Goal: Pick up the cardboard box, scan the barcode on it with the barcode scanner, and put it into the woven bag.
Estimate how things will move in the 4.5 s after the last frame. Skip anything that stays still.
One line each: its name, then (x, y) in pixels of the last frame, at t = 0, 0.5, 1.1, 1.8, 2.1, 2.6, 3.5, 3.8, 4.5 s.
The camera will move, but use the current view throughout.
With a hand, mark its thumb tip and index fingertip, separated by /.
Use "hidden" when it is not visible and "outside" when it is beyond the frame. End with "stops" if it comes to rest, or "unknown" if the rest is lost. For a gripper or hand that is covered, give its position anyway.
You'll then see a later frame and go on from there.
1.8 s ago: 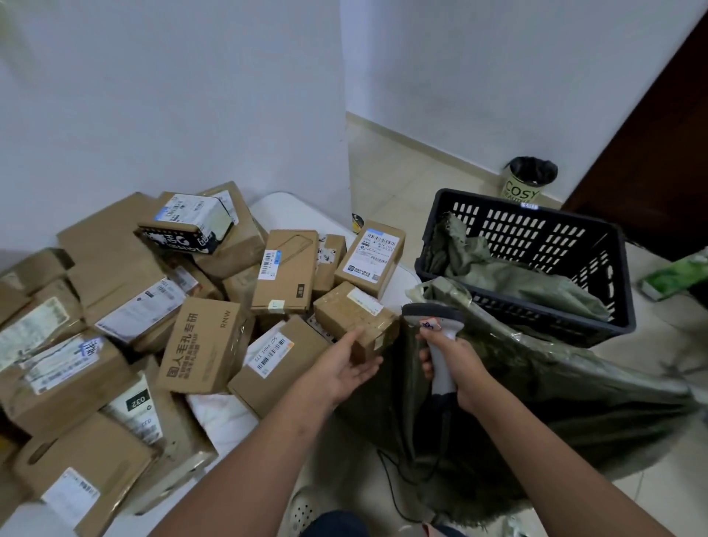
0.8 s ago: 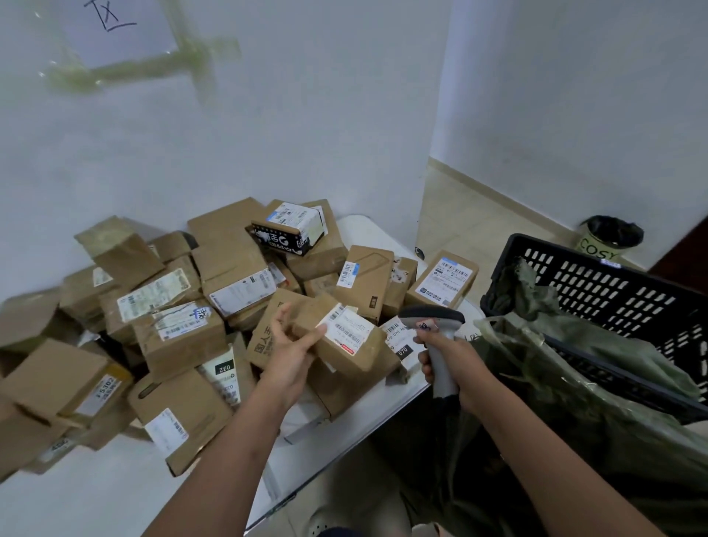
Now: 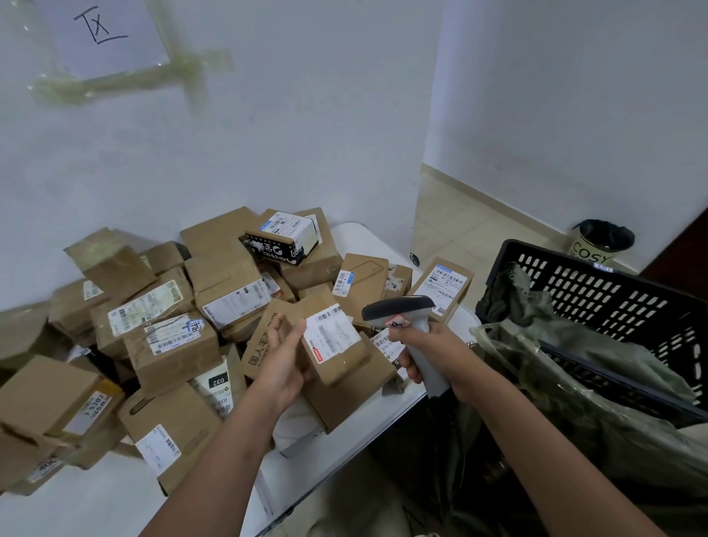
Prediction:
gray barcode scanner: (414, 335) (423, 331) (421, 323) (436, 330) (520, 385) outside (567, 460) (465, 377) (397, 347)
small cardboard box with red-marked label: (325, 339) (340, 314) (345, 310) (353, 313) (423, 354) (517, 506) hidden hidden hidden
cardboard box with printed Chinese text: (263, 338) (263, 338) (263, 338) (263, 338) (263, 338) (263, 338) (263, 338) (263, 338) (286, 327)
left hand: (307, 323)/(291, 313) (320, 327)/(305, 323) (339, 330)/(327, 319) (343, 334)/(329, 323) (394, 347)/(395, 343) (502, 473)/(493, 480) (462, 431)/(464, 433) (384, 390)/(392, 390) (293, 354)/(268, 318)
right hand: (388, 329)/(392, 342) (399, 323)/(405, 338) (397, 315)/(402, 328) (411, 321)/(411, 332) (499, 363)/(497, 383) (615, 518)/outside (548, 429)/(540, 446) (445, 363)/(442, 378) (376, 337)/(374, 352)

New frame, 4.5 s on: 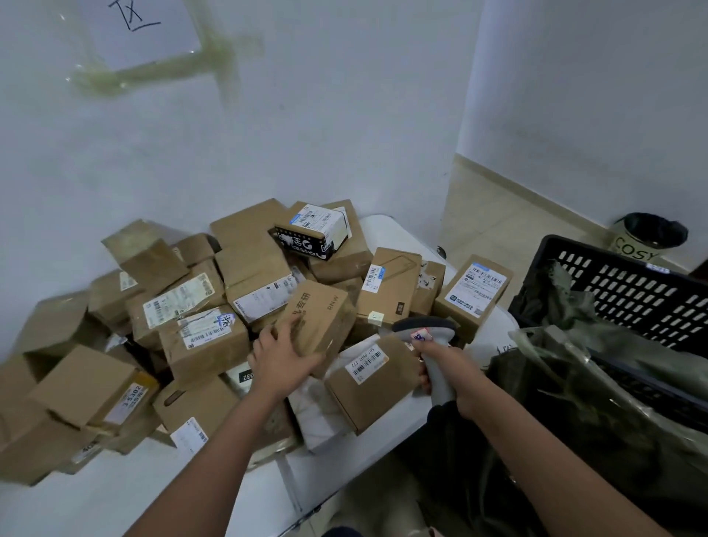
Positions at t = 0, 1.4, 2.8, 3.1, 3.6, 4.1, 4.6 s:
gray barcode scanner: (434, 352) (428, 348) (432, 353) (442, 355) (598, 489) outside outside
cardboard box with printed Chinese text: (315, 323) (332, 314) (337, 313) (336, 315) (476, 415) (543, 509) hidden
left hand: (323, 353)/(298, 315) (307, 326)/(322, 330) (311, 325)/(328, 330) (311, 327)/(326, 331) (453, 389)/(455, 399) (552, 470)/(543, 501) (580, 487)/(573, 495)
right hand: (412, 341)/(408, 356) (403, 336)/(404, 355) (406, 338)/(398, 350) (416, 339)/(410, 352) (586, 461)/(574, 467) outside outside

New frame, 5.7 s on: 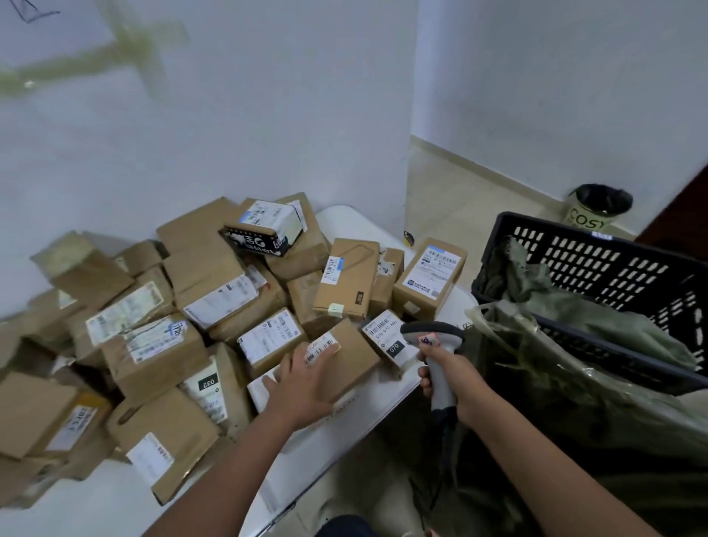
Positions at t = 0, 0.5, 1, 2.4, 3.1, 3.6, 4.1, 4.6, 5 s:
gray barcode scanner: (438, 359) (410, 365) (385, 364) (349, 338) (478, 380) (657, 517) outside (555, 405) (471, 344)
long cardboard box with narrow label: (332, 361) (311, 375) (319, 369) (323, 369) (399, 397) (513, 484) hidden hidden hidden
left hand: (336, 402)/(334, 343) (307, 399)/(281, 347) (304, 387)/(281, 347) (311, 409)/(271, 353) (375, 421)/(354, 370) (514, 476)/(490, 493) (547, 444)/(529, 459) (454, 368)/(460, 368) (359, 306)/(330, 286)
right hand: (417, 345)/(414, 359) (391, 354)/(390, 369) (365, 358)/(373, 369) (325, 339)/(336, 353) (458, 364)/(455, 387) (634, 475)/(630, 502) (660, 497)/(653, 521) (535, 379)/(529, 396) (450, 334)/(451, 351)

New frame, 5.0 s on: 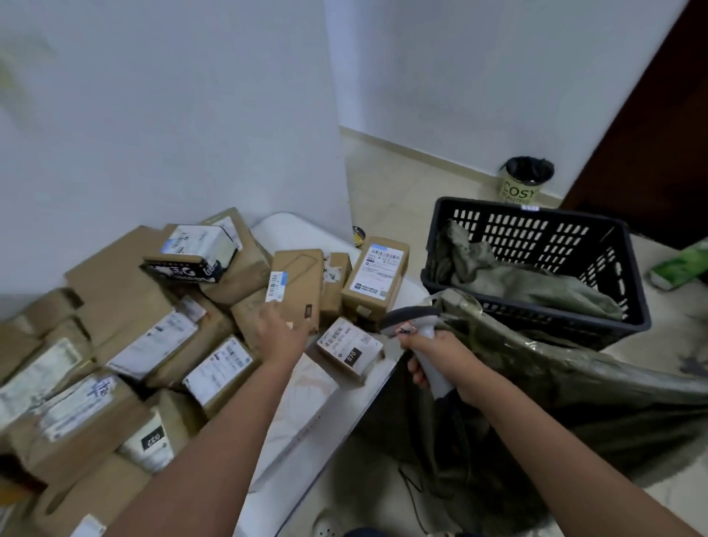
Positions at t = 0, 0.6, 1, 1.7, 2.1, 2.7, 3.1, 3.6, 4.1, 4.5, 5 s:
gray barcode scanner: (420, 343) (393, 343) (351, 334) (337, 339) (336, 336) (428, 363) (575, 450) (621, 474) (504, 406) (337, 390) (274, 414)
flat cardboard box with blue-white label: (294, 289) (288, 290) (268, 326) (287, 369) (288, 365) (352, 398) (451, 444) (485, 424) hidden hidden hidden
left hand: (307, 321)/(275, 305) (271, 317)/(268, 316) (223, 346)/(216, 335) (239, 375)/(233, 363) (240, 369)/(235, 359) (303, 387)/(308, 372) (431, 424)/(421, 425) (479, 425)/(463, 422) (398, 423)/(398, 418) (262, 434)/(270, 425) (115, 488)/(50, 493)
right hand: (399, 337)/(402, 354) (370, 340)/(375, 354) (327, 331)/(334, 344) (311, 343)/(321, 357) (312, 338)/(322, 356) (406, 354)/(409, 375) (553, 422)/(557, 445) (599, 444)/(602, 467) (484, 385)/(482, 407) (316, 386)/(322, 403) (249, 413)/(260, 430)

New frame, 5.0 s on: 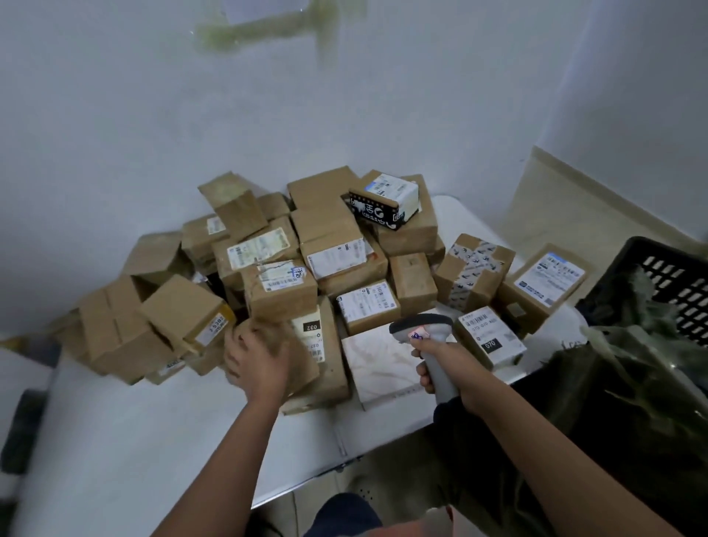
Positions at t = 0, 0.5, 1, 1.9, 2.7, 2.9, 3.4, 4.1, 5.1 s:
gray barcode scanner: (430, 350) (423, 339) (423, 332) (482, 315) (614, 387) outside outside (660, 453) (567, 360)
taped cardboard box with blue-stamped label: (280, 290) (282, 289) (308, 303) (395, 294) (478, 342) (544, 447) (639, 506) hidden hidden
small cardboard box with 070 label: (489, 339) (489, 339) (489, 339) (489, 339) (489, 339) (489, 339) (489, 339) (489, 336) (458, 309)
left hand: (288, 344)/(254, 324) (264, 277)/(245, 298) (294, 316)/(266, 301) (388, 311)/(358, 284) (460, 335)/(452, 328) (536, 414)/(521, 407) (662, 498)/(628, 500) (507, 361)/(507, 340) (475, 340)/(460, 285)
right hand: (412, 339)/(412, 357) (403, 327)/(403, 343) (401, 319)/(402, 336) (457, 308)/(462, 326) (588, 366)/(583, 386) outside/(705, 490) outside (640, 424)/(628, 442) (547, 345)/(543, 360)

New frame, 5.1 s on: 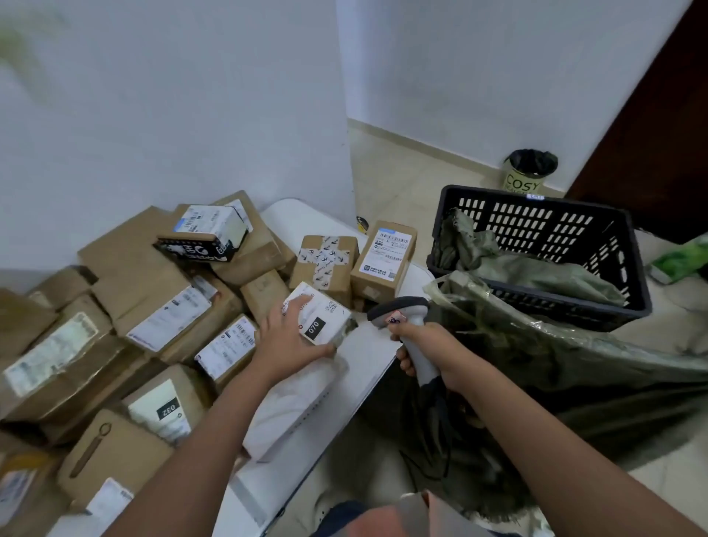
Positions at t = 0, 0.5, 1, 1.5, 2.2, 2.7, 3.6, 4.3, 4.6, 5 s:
gray barcode scanner: (409, 332) (350, 327) (314, 322) (314, 324) (365, 334) (509, 373) (626, 456) (389, 331) (320, 328) (320, 334)
small cardboard box with 070 label: (316, 318) (302, 359) (300, 361) (300, 361) (303, 359) (374, 359) (509, 395) hidden hidden hidden
left hand: (336, 345)/(307, 296) (310, 392)/(265, 330) (304, 392)/(266, 349) (304, 392)/(265, 349) (304, 348)/(266, 321) (386, 353)/(364, 316) (508, 398)/(494, 400) (314, 363)/(322, 358) (244, 374)/(238, 349) (241, 367)/(236, 329)
right hand: (390, 326)/(393, 340) (326, 327)/(339, 339) (293, 329)/(310, 342) (293, 330)/(310, 345) (343, 335)/(355, 343) (489, 356)/(489, 378) (604, 430)/(604, 453) (370, 327)/(376, 341) (299, 327)/(312, 341) (301, 331)/(310, 343)

